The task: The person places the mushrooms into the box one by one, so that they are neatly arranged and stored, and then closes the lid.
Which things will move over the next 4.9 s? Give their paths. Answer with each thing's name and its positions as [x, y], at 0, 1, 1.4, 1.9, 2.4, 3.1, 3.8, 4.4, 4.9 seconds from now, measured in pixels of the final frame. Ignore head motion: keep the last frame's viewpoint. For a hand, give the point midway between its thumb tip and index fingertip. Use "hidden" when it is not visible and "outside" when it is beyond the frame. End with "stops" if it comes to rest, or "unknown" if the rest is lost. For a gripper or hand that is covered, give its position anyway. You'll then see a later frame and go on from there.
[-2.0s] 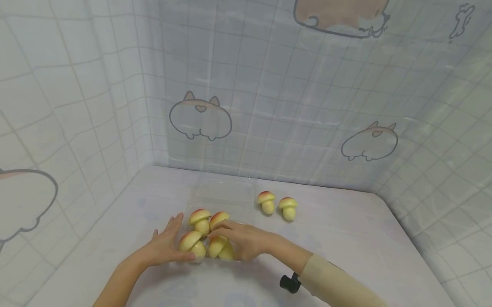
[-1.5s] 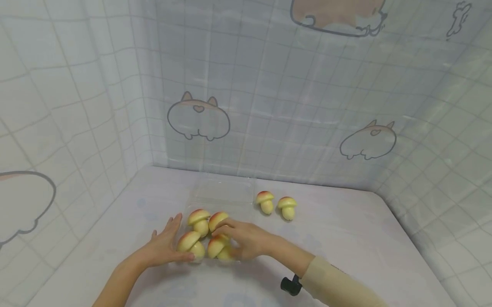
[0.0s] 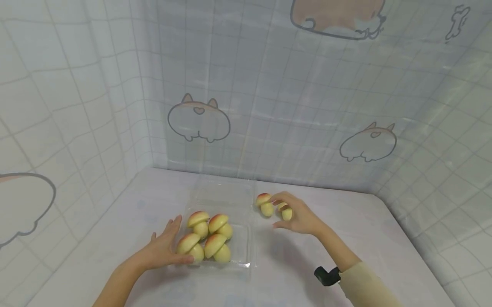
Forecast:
yellow toy mushroom with red-tipped cap: [286, 211] [286, 211] [286, 210] [287, 212] [286, 214] [276, 207] [256, 210] [245, 217] [240, 224]
right hand: [266, 216] [277, 207] [277, 212] [278, 216] [278, 217] [267, 210] [245, 214] [234, 223] [230, 229]

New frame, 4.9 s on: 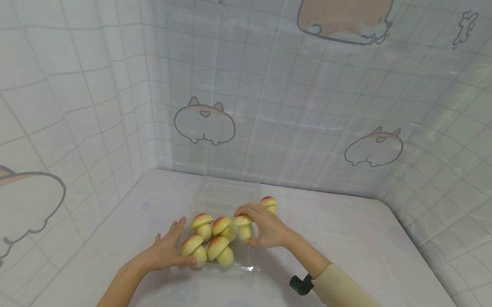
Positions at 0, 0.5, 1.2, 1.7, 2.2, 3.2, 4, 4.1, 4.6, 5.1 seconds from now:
right hand: [234, 232] [235, 231] [234, 234] [233, 232] [243, 224] [268, 212] [262, 211] [261, 212] [261, 212] [265, 216]

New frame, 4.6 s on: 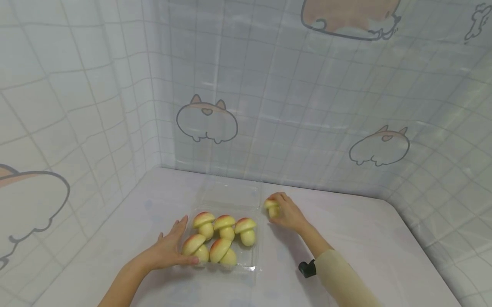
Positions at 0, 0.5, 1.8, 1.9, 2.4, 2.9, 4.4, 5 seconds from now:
yellow toy mushroom with red-tipped cap: [272, 207] [275, 211] [267, 206] [264, 207] [244, 236] [243, 244] [243, 250] [243, 250]
right hand: [263, 212] [268, 216] [256, 210] [253, 212] [234, 240] [231, 251] [233, 247] [238, 247]

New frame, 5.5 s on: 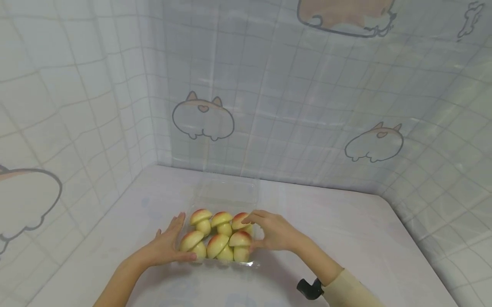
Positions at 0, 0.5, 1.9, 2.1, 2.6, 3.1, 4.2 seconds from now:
clear plastic box lid: [225, 191] [225, 191] [227, 180] [226, 176] [218, 225] [217, 233] [218, 233]
left hand: [180, 236] [180, 236] [180, 237] [180, 237] [170, 241] [160, 237] [163, 254]
right hand: [238, 239] [253, 220] [260, 193] [264, 189] [258, 218] [252, 237] [247, 270]

